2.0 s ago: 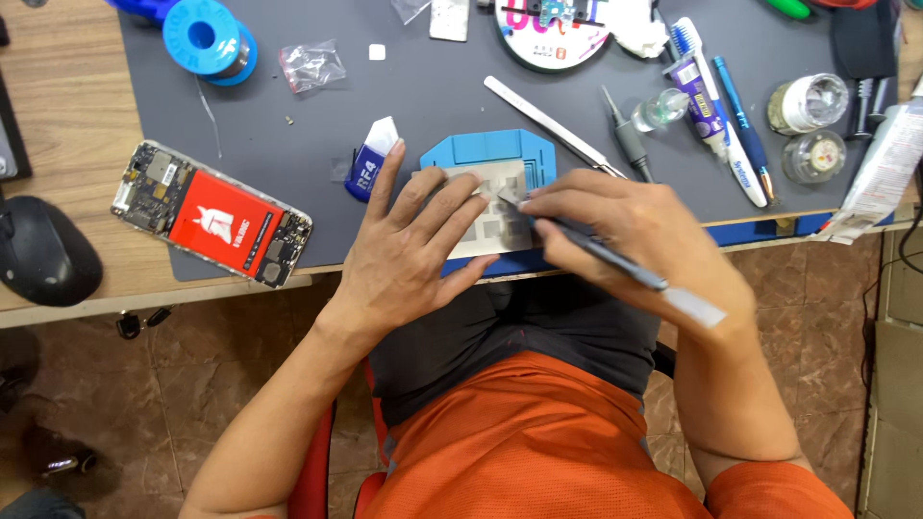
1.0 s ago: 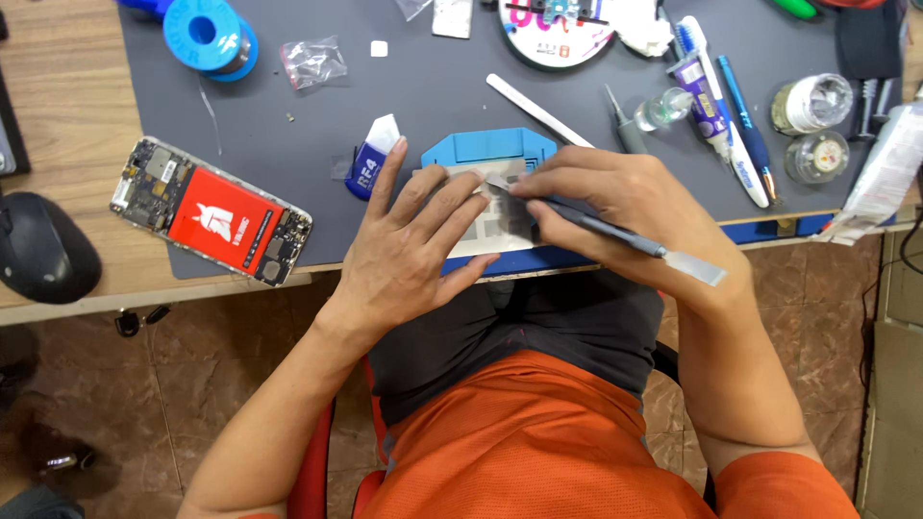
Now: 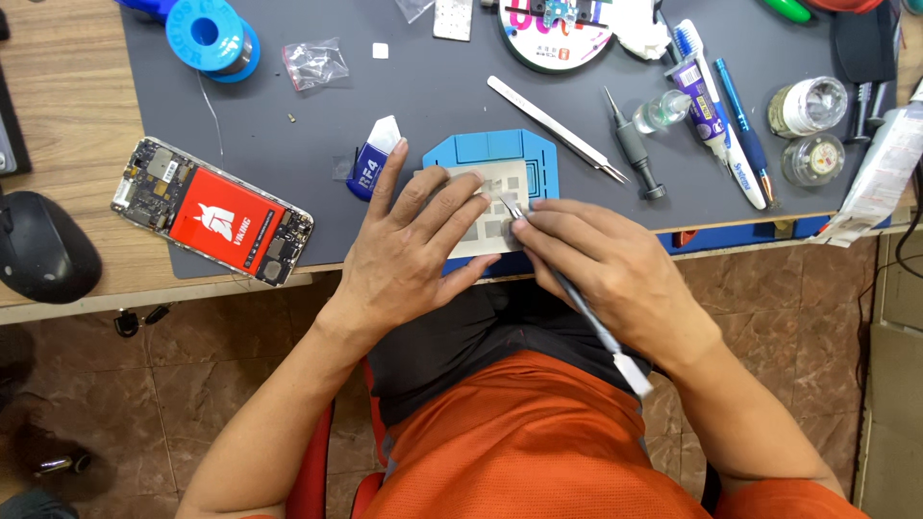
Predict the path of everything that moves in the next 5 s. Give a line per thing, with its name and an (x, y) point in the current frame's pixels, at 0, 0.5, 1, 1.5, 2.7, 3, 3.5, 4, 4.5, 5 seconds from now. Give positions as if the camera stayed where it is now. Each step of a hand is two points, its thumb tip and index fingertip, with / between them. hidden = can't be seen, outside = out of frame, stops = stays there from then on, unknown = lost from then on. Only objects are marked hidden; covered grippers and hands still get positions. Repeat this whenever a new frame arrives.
double-ended metal spatula with dark handle: (575, 296) (571, 281) (574, 286) (579, 281) (618, 238) (631, 211) (633, 203) (625, 210) (617, 213) (613, 213)
right hand: (528, 255)/(515, 226) (521, 230)/(510, 210) (519, 235)/(509, 217) (521, 240)/(506, 214) (521, 208)/(511, 192) (524, 206)/(506, 189) (522, 199)/(506, 185) (515, 205)/(502, 190) (508, 206)/(493, 191) (502, 206)/(486, 189)

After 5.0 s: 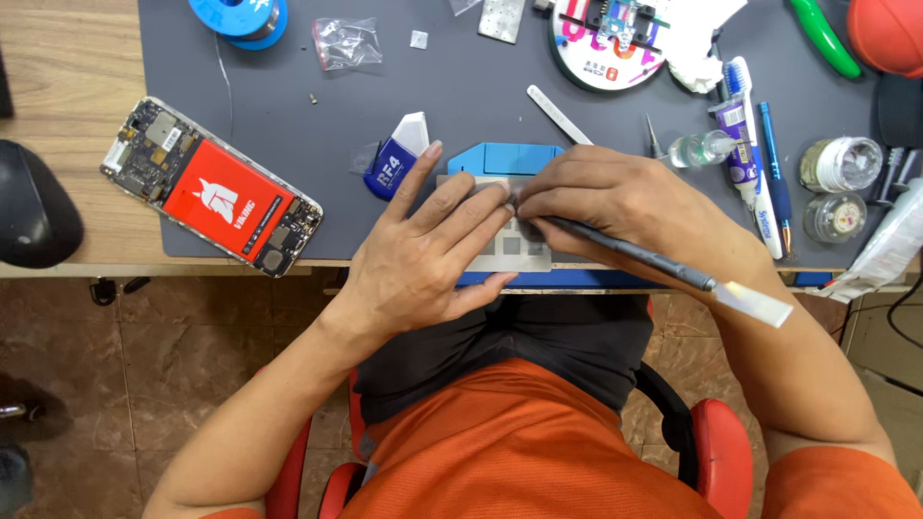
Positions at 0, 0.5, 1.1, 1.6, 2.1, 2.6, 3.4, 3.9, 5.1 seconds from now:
double-ended metal spatula with dark handle: (649, 258) (799, 236) (685, 237) (677, 223) (676, 219) (670, 226) (663, 224) (667, 216) (822, 235)
right hand: (531, 232)/(516, 211) (717, 204)/(731, 183) (616, 240)/(562, 209) (601, 222)/(538, 202) (592, 219)/(535, 202) (592, 222)/(535, 202) (584, 218)/(530, 200) (601, 205)/(537, 197) (784, 234)/(775, 212)

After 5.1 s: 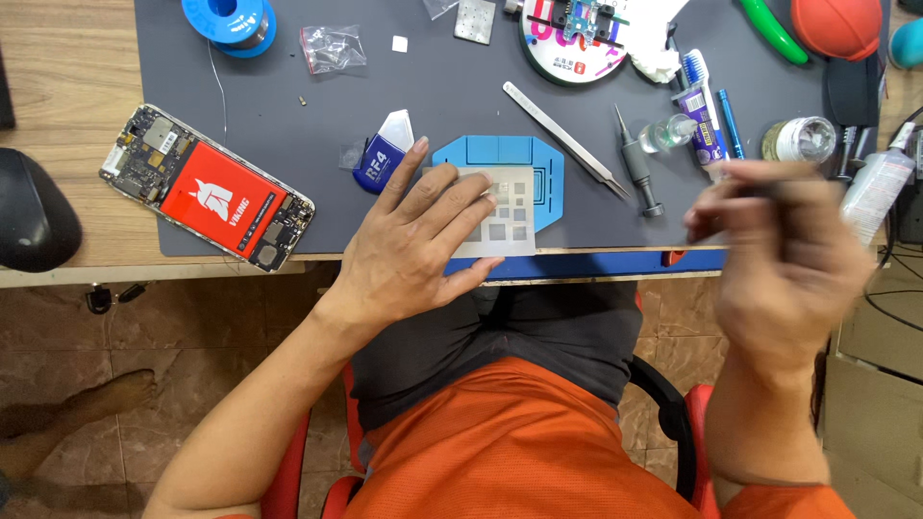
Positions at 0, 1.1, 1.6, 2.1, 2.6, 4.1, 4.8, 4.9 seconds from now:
double-ended metal spatula with dark handle: (772, 190) (737, 196) (574, 287) (567, 290) (572, 292) (583, 279) (566, 296) (557, 293)
right hand: (738, 193)/(729, 175) (773, 203)/(719, 182) (538, 243)/(532, 227) (528, 239)/(522, 222) (531, 241)/(525, 226) (530, 221)/(521, 213) (531, 243)/(524, 220) (526, 242)/(516, 218)

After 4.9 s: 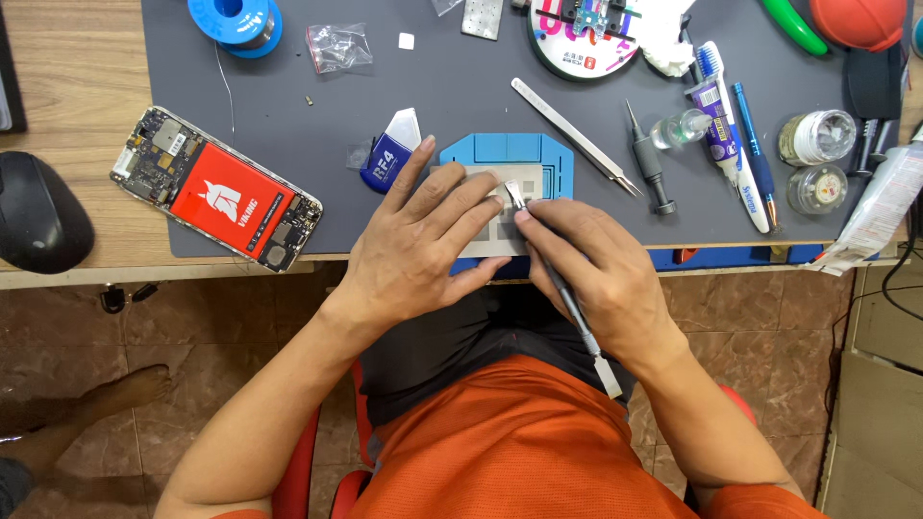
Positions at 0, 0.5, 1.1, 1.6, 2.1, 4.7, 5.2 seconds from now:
double-ended metal spatula with dark handle: (565, 294) (575, 307) (595, 309) (694, 239) (767, 186) (738, 204) (738, 204)
crumpled white tissue: (666, 37) (666, 37) (666, 37) (666, 37) (666, 37) hidden (530, 135)
small thin black chip: hidden hidden hidden hidden hidden (466, 98) (493, 129)
left hand: (513, 249)/(498, 198) (513, 251)/(498, 200) (468, 198)/(495, 180) (365, 147)/(377, 112) (373, 162)/(347, 151) (449, 105)/(457, 93) (498, 162)/(506, 145)
right hand: (534, 242)/(523, 218) (530, 249)/(522, 223) (537, 261)/(520, 228) (846, 153)/(840, 170) (724, 198)/(747, 175) unknown

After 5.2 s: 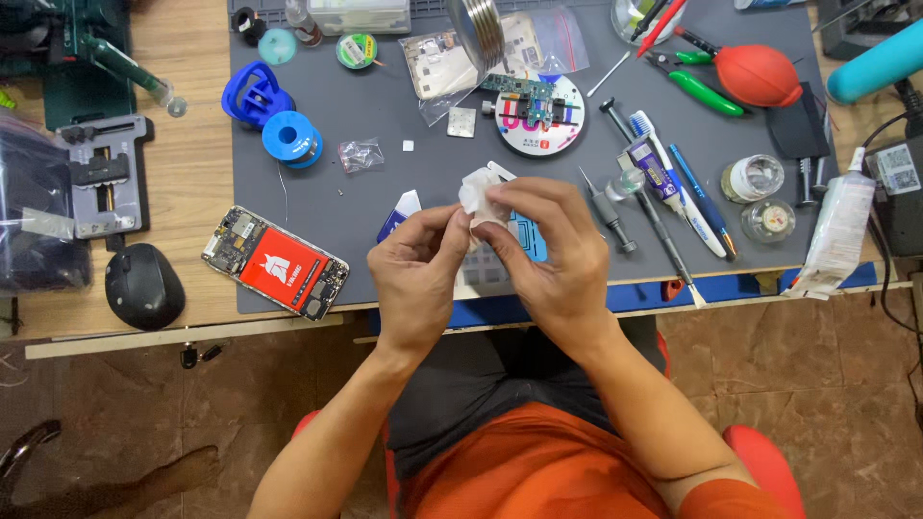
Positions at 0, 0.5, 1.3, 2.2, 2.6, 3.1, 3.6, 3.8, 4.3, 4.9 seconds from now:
crumpled white tissue: (483, 195) (495, 206) (490, 229) (462, 212) (456, 206) (456, 204) (485, 192) (477, 200) (484, 226) (466, 224)
small thin black chip: (459, 194) (478, 214) hidden hidden hidden hidden (474, 206) (474, 212) (479, 213) hidden
left hand: (465, 215)/(472, 204) (464, 223)/(471, 212) (470, 227)/(477, 218) (450, 209)/(455, 199) (443, 204)/(447, 197) (447, 206)/(450, 196) (457, 210)/(465, 206) (460, 218)/(464, 210) (461, 218)/(468, 215) (451, 218)/(458, 214)
right hand: (482, 215)/(488, 199) (502, 211)/(496, 196) (492, 229)/(498, 250) (476, 214)/(472, 214) (468, 216)/(464, 215) (467, 214)/(461, 215) (500, 201)/(489, 199) (477, 229)/(477, 210) (483, 220)/(479, 243) (482, 227)/(481, 224)

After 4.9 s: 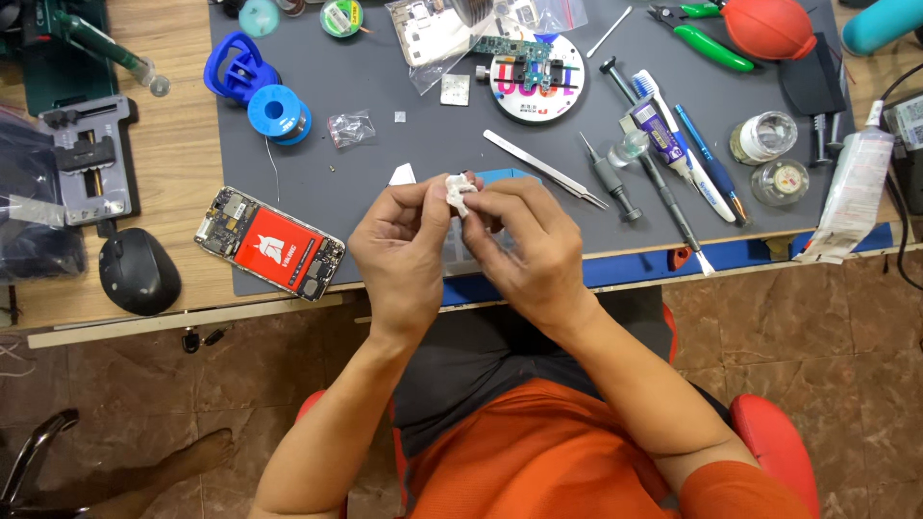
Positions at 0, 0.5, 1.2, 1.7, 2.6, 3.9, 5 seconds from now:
crumpled white tissue: (460, 192) (468, 182) (501, 192) (525, 184) (543, 136) (563, 141) (563, 141)
small thin black chip: hidden hidden (483, 189) (439, 164) (452, 174) (514, 201) (500, 221)
left hand: (445, 186)/(452, 182) (443, 185)/(447, 179) (468, 195)/(469, 187) (422, 173)/(432, 171) (439, 182)/(446, 175) (496, 210)/(517, 195) (493, 223)/(499, 212)
right hand: (477, 194)/(475, 190) (496, 190)/(488, 186) (479, 199)/(484, 205) (511, 184)/(513, 170) (554, 134)/(554, 125) (520, 227)/(529, 202) (510, 217)/(509, 221)

